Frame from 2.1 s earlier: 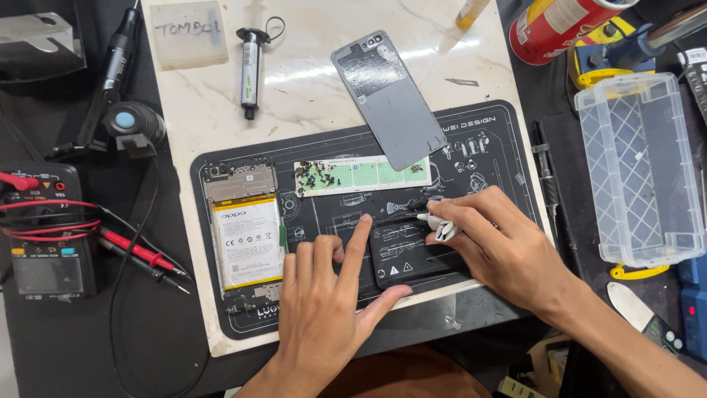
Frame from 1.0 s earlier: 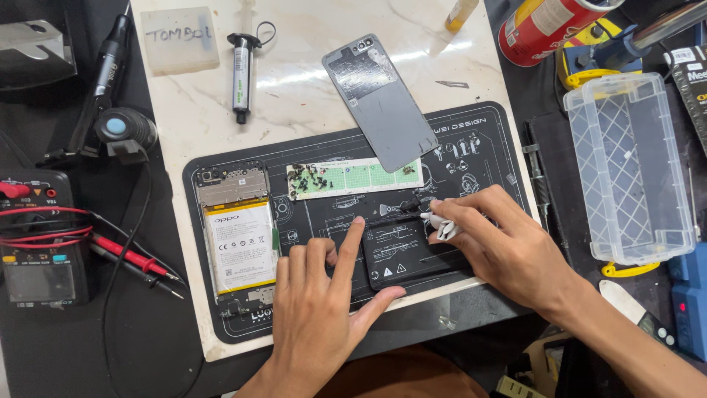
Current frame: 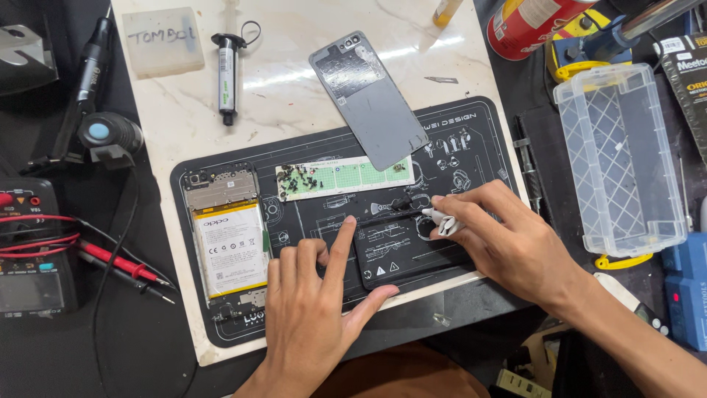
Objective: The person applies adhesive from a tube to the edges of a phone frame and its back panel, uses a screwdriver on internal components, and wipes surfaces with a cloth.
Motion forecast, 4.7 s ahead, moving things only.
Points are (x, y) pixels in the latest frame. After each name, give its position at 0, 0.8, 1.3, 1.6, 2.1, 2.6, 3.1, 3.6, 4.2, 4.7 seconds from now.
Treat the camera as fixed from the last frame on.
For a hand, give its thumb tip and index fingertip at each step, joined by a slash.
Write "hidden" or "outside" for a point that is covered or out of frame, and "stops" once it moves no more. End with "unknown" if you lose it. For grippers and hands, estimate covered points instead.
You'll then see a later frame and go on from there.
crumpled white adhesive tube: (444, 222) (450, 220) (453, 220) (456, 221) (458, 221) (463, 220) (470, 217) (477, 215) (486, 213) (492, 212)
left hand: (394, 295)/(346, 222) (390, 293)/(342, 218) (403, 293)/(370, 210) (430, 294)/(405, 210) (439, 290)/(414, 206) stops
right hand: (453, 232)/(436, 201) (457, 233)/(445, 201) (459, 234)/(449, 200) (462, 236)/(450, 199) (464, 236)/(453, 201) (466, 234)/(457, 198) (475, 234)/(465, 196) (479, 232)/(470, 194) (486, 229)/(481, 194) (495, 227)/(486, 191)

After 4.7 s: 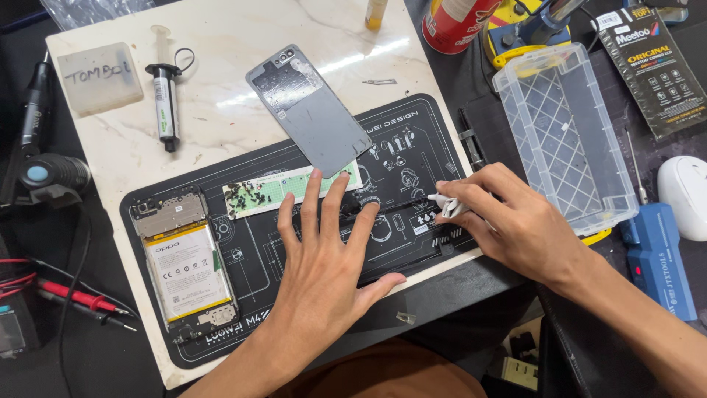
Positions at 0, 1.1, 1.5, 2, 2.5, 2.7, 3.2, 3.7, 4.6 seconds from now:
crumpled white adhesive tube: (450, 206) (459, 204) (461, 207) (456, 208) (456, 212) (458, 213) (460, 215) (461, 217) (464, 229)
left hand: (405, 287)/(370, 212) (404, 287)/(371, 212) (404, 286)/(370, 211) (406, 287)/(367, 211) (419, 279)/(384, 207) (420, 276)/(385, 204) stops
right hand: (456, 219)/(440, 186) (464, 218)/(451, 186) (467, 221)/(453, 188) (461, 227)/(452, 191) (462, 228)/(451, 194) (467, 228)/(453, 194) (465, 229)/(454, 195) (471, 231)/(456, 198) (476, 244)/(459, 208)

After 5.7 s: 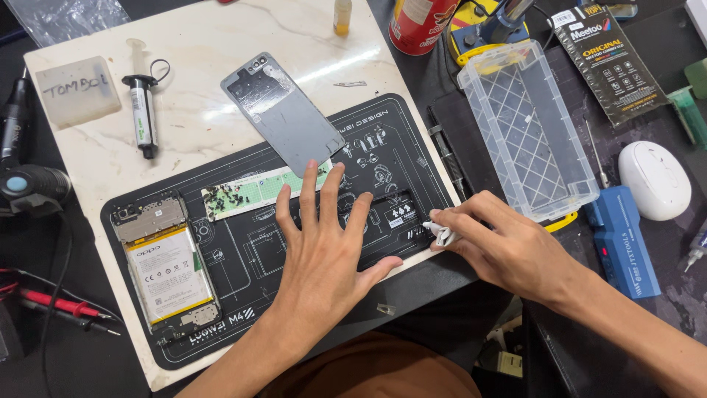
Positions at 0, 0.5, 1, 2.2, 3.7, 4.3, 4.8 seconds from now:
crumpled white adhesive tube: (442, 233) (438, 238) (438, 243) (447, 246) (447, 241) (448, 250) (446, 255)
right hand: (447, 252)/(433, 215) (441, 256)/(427, 217) (443, 261)/(427, 222) (453, 264)/(436, 226) (452, 258)/(436, 221) (451, 267)/(436, 229) (451, 272)/(436, 233)

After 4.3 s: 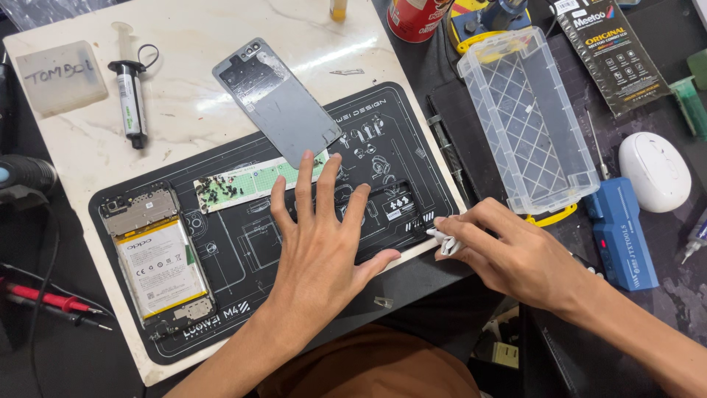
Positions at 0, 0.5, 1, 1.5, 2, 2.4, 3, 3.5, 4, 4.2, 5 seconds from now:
crumpled white adhesive tube: (447, 243) (446, 248) (443, 251) (442, 250) (435, 251) (433, 253) (429, 253) (425, 254) (419, 256) (418, 257) (406, 263)
left hand: (400, 263)/(363, 193) (399, 262)/(362, 193) (399, 263)/(364, 194) (399, 263)/(363, 194) (398, 264)/(362, 193) (393, 271)/(362, 188) (351, 280)/(282, 204) (350, 278)/(281, 205) (352, 276)/(284, 205) stops
right hand: (451, 261)/(436, 222) (451, 265)/(436, 226) (447, 267)/(431, 226) (446, 268)/(430, 228) (442, 271)/(422, 232) (437, 270)/(419, 233) (435, 270)/(414, 233) (433, 271)/(411, 234) (427, 273)/(405, 237) (427, 274)/(404, 237) (417, 277)/(392, 242)

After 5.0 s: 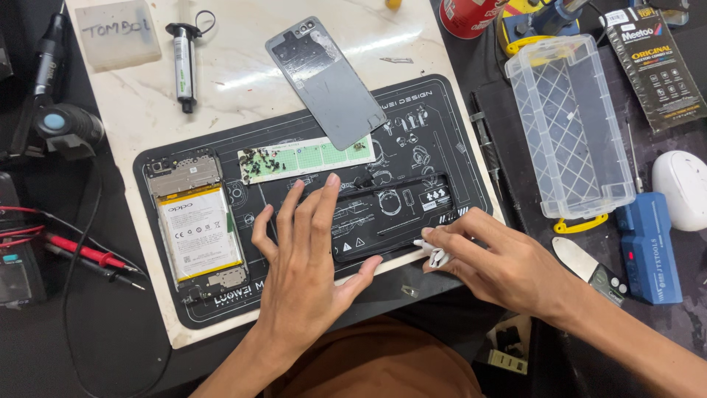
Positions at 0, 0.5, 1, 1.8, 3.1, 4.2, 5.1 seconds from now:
crumpled white adhesive tube: (435, 255) (428, 257) (424, 260) (413, 263) (389, 267) (370, 270) (362, 268)
left hand: (381, 267)/(330, 185) (381, 267)/(332, 185) (384, 270)/(334, 185) (380, 275)/(336, 192) (376, 284)/(330, 200) (371, 283)/(328, 199) (372, 289)/(327, 200)
right hand: (443, 271)/(424, 233) (435, 274)/(416, 235) (430, 277)/(411, 239) (421, 278)/(399, 241) (399, 283)/(375, 246) (380, 284)/(355, 250) (374, 282)/(349, 247)

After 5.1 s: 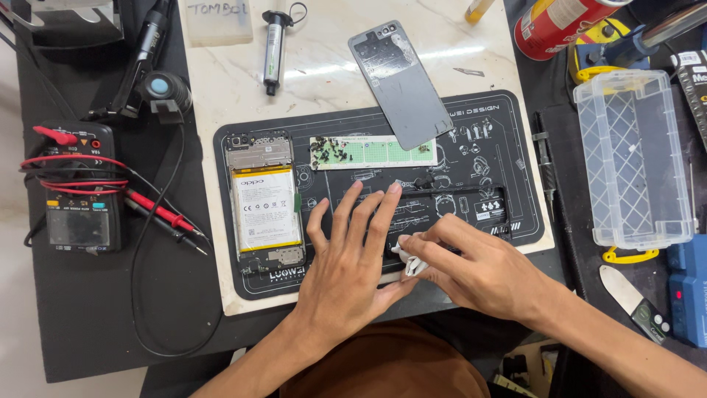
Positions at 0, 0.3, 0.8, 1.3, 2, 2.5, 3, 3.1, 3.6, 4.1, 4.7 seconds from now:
crumpled white adhesive tube: (412, 263) (412, 260) (413, 255) (413, 248) (410, 241) (410, 234) (409, 225) (409, 224) (410, 218) (409, 214) (430, 191)
left hand: (415, 287)/(391, 192) (420, 286)/(392, 191) (426, 286)/(389, 192) (430, 285)/(389, 195) (433, 285)/(388, 195) (433, 284)/(388, 196) (434, 287)/(389, 196) (434, 287)/(389, 196) (432, 284)/(384, 192) stops
right hand: (421, 278)/(403, 240) (420, 274)/(403, 237) (418, 270)/(403, 230) (421, 261)/(403, 225) (416, 256)/(401, 218) (417, 252)/(403, 213) (413, 244)/(403, 205) (412, 243)/(403, 204) (409, 236)/(403, 198) (411, 231)/(402, 192) (425, 211)/(426, 171)

